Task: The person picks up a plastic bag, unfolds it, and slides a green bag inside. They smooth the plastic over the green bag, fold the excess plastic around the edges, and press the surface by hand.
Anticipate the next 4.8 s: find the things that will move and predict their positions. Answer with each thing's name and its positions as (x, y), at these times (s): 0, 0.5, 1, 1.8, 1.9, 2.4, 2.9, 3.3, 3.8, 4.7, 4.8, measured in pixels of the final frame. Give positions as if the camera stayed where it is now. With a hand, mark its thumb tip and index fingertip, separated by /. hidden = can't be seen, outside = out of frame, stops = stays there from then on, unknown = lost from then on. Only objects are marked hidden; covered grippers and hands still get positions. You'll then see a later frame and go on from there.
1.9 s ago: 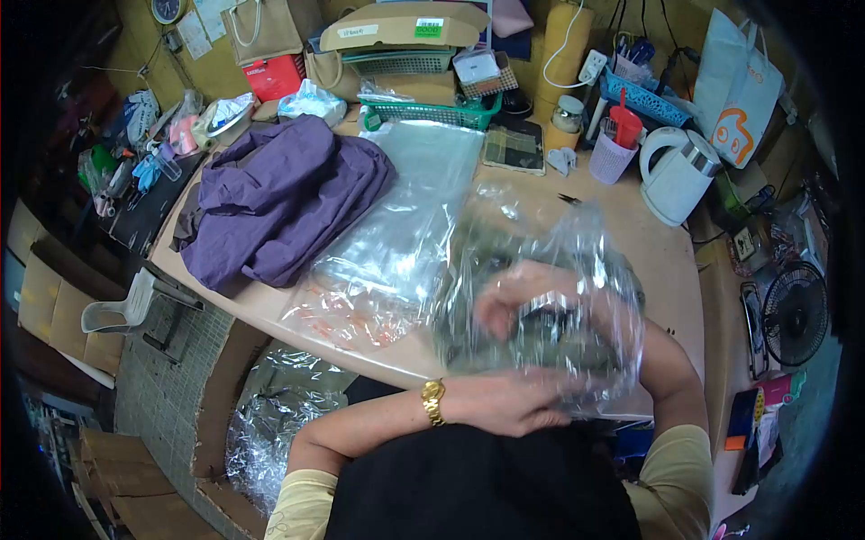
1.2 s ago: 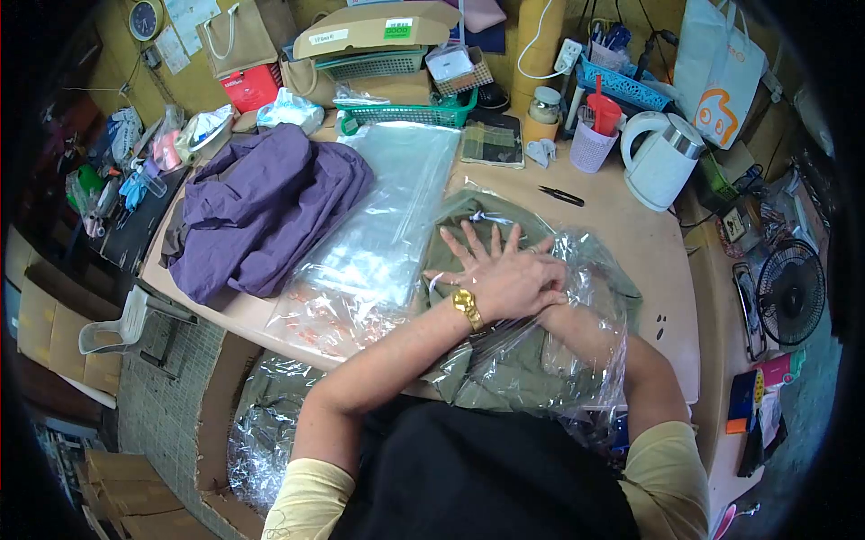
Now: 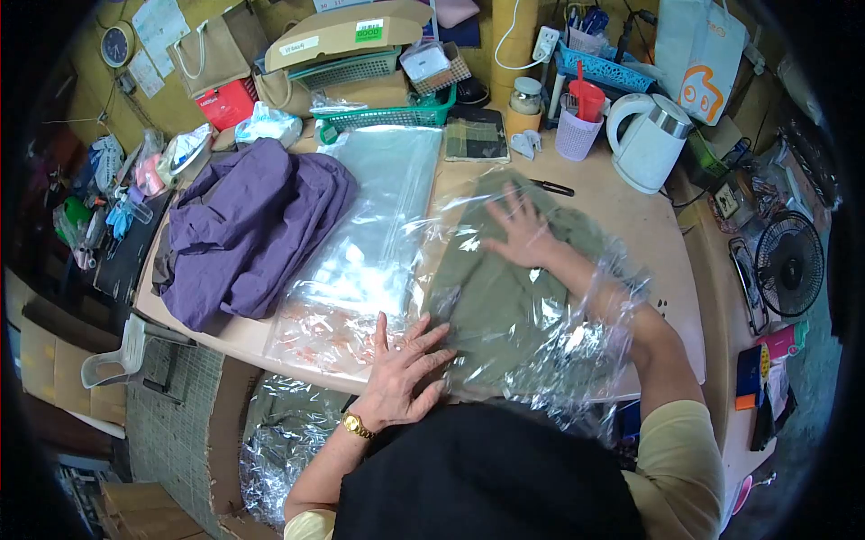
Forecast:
olive green fabric shoulder bag: (511, 294) (503, 276) (497, 276) (449, 267) (451, 267) (448, 291) (447, 297) (439, 299) (393, 306) (354, 314) (355, 318)
clear plastic bag: (534, 304) (514, 308) (512, 307) (476, 282) (477, 283) (483, 303) (481, 300) (476, 300) (435, 305) (417, 307) (419, 312)
left hand: (444, 383)/(452, 349) (458, 390)/(477, 366) (458, 396)/(479, 374) (510, 387)/(525, 368) (501, 391)/(511, 375) (416, 336)/(404, 290) (424, 341)/(404, 297) (366, 335)/(333, 306) (316, 361)/(314, 347) (307, 383)/(301, 369) (297, 384)/(299, 373)
right hand: (483, 242)/(489, 202) (426, 335)/(402, 313) (419, 334)/(402, 319) (360, 274)/(355, 238) (375, 291)/(365, 252) (407, 337)/(387, 301) (415, 247)/(412, 204) (404, 241)/(403, 195) (564, 336)/(530, 312) (621, 284)/(618, 286) (611, 276)/(608, 275)

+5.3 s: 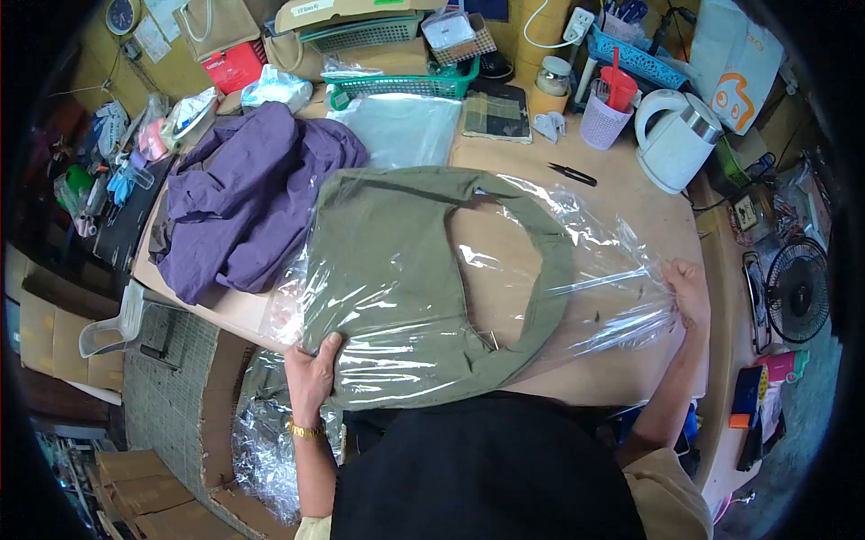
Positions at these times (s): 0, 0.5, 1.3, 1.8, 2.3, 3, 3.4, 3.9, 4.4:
olive green fabric shoulder bag: (406, 286) (412, 269) (432, 265) (408, 260) (417, 272) (397, 262) (421, 281) (461, 278) (464, 278)
clear plastic bag: (466, 286) (466, 276) (475, 277) (452, 272) (452, 272) (433, 259) (472, 282) (506, 283) (508, 283)
left hand: (337, 331)/(328, 322) (513, 313)/(497, 249) (619, 258)/(602, 233) (568, 248)/(556, 239) (428, 251)/(408, 211) (496, 244)/(476, 180) (656, 284)/(664, 275) (379, 287)/(357, 280) (374, 296)/(360, 309)
right hand: (660, 264)/(663, 279) (587, 237)/(583, 239) (564, 257)/(550, 242) (478, 266)/(462, 243) (435, 231)/(429, 203) (408, 233)/(390, 190) (407, 256)/(396, 203) (431, 235)/(419, 188) (443, 224)/(429, 173)

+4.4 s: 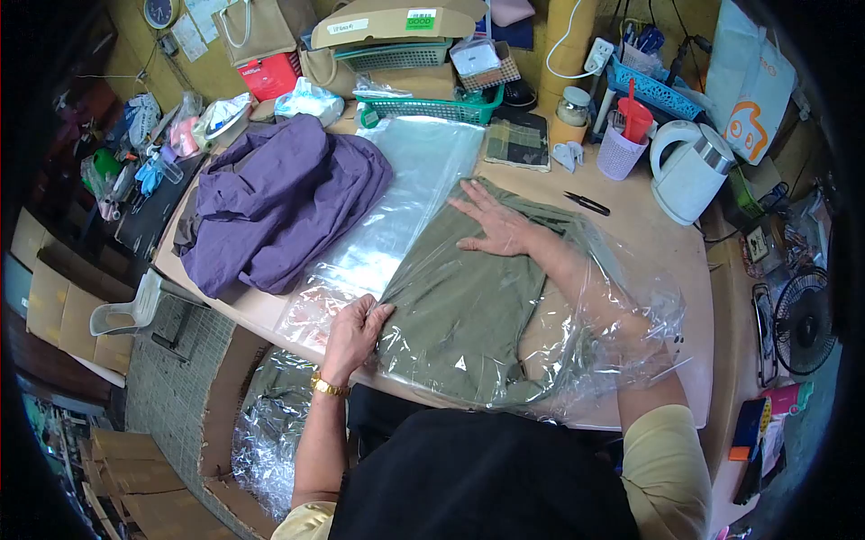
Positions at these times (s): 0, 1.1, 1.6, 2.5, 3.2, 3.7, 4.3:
olive green fabric shoulder bag: (476, 297) (407, 285) (410, 281) (401, 280) (419, 295) (423, 293) hidden
clear plastic bag: (516, 304) (441, 289) (452, 284) (446, 278) (477, 287) (487, 282) (489, 273)
left hand: (389, 307)/(375, 317) (435, 278)/(421, 239) (434, 279)/(421, 239) (646, 306)/(648, 289) (434, 258)/(416, 221) (433, 259)/(416, 222) unknown
right hand: (459, 245)/(450, 196) (478, 369)/(474, 354) (519, 281)/(506, 260) (447, 259)/(434, 229) (614, 344)/(609, 328) (625, 190)/(616, 191) (664, 146)/(655, 144)

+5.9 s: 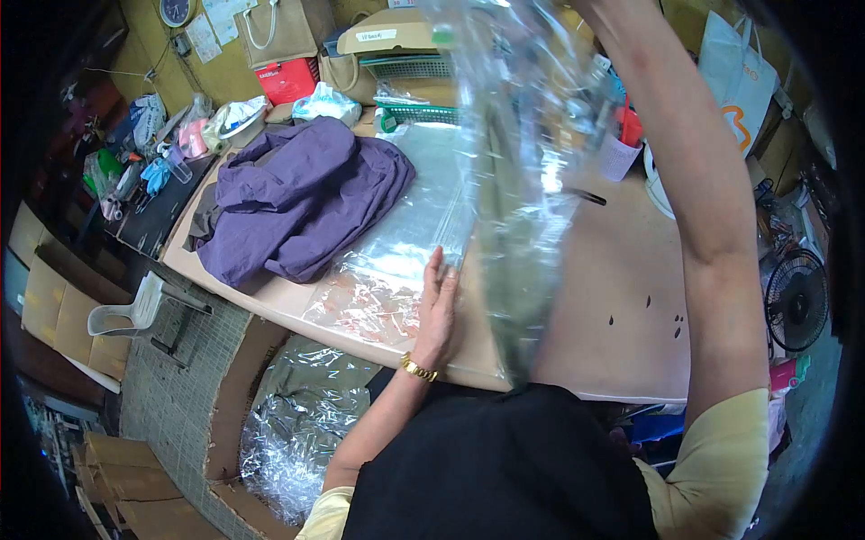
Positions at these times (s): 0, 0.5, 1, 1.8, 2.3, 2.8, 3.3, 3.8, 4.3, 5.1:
olive green fabric shoulder bag: hidden (377, 253) (392, 260) (405, 265) (388, 270) (389, 270) (405, 262) (387, 268) (399, 263) (408, 254)
clear plastic bag: hidden (443, 228) (457, 263) (453, 244) (429, 248) (431, 245) (437, 235) (428, 265) (436, 263) (441, 257)

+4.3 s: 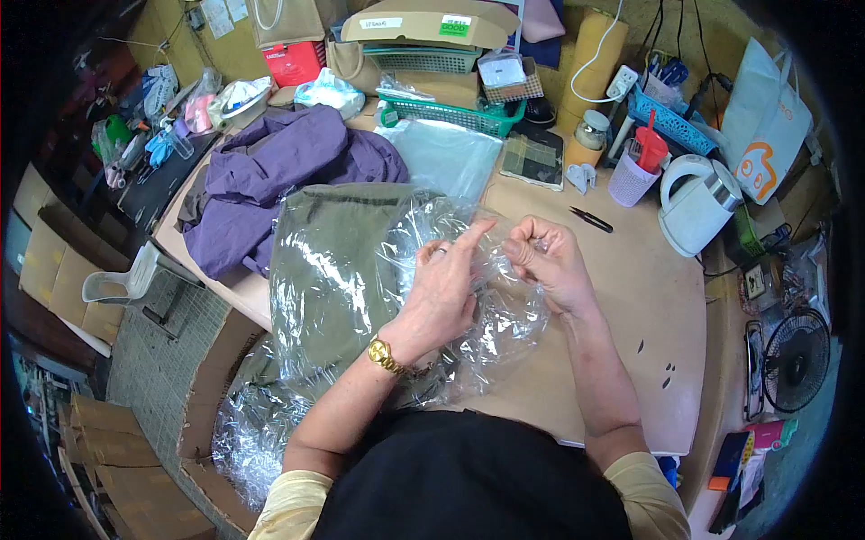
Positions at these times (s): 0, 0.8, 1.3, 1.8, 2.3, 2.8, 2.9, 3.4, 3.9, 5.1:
olive green fabric shoulder bag: (358, 290) (368, 283) (370, 285) (376, 281) (375, 286) (357, 290) (351, 291) stops
clear plastic bag: (399, 294) (403, 290) (400, 292) (404, 290) (403, 294) (383, 295) stops
left hand: (460, 285)/(488, 215) (452, 294)/(455, 243) (456, 314)/(482, 296) (475, 295)/(488, 288) (477, 318)/(472, 311) (433, 301)/(422, 306) (436, 307)/(423, 301) (450, 317)/(427, 259) (438, 290)/(441, 284) (445, 310)/(443, 296)
right hand: (503, 238)/(511, 243) (511, 249)/(517, 242) (476, 259)/(484, 244) (516, 238)/(459, 268) (472, 266)/(468, 245) (456, 290)/(452, 277) (437, 302)/(440, 295) (460, 264)/(446, 273) (458, 274)/(446, 261) (454, 301)/(445, 290)

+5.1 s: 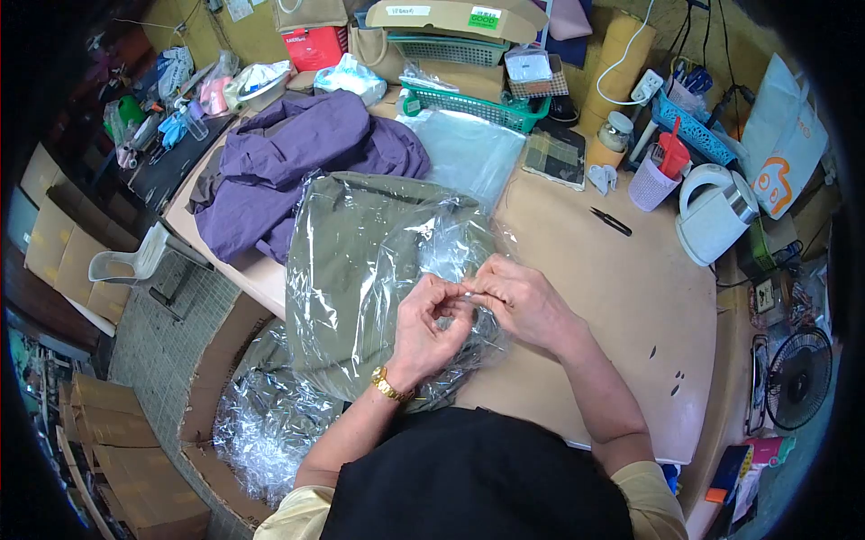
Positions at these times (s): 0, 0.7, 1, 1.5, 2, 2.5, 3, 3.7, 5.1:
olive green fabric shoulder bag: (376, 286) (378, 285) (376, 283) (377, 283) (389, 281) (398, 282) (399, 280) hidden (509, 283)
clear plastic bag: (399, 286) (397, 285) (397, 286) (398, 286) (435, 286) (431, 287) (447, 275) hidden (459, 279)
left hand: (467, 305)/(466, 290) (476, 308)/(473, 283) (469, 299)/(471, 290) (477, 298)/(474, 293) (440, 297)/(438, 277) (441, 312)/(426, 269) (441, 312)/(426, 270) unknown
right hand: (478, 296)/(470, 285) (479, 293)/(484, 302) (481, 294)/(473, 296) (482, 293)/(478, 292) (612, 231)/(610, 222) (494, 251)/(502, 261) (650, 182)/(655, 178) (647, 283)/(647, 281) (535, 337)/(548, 293)

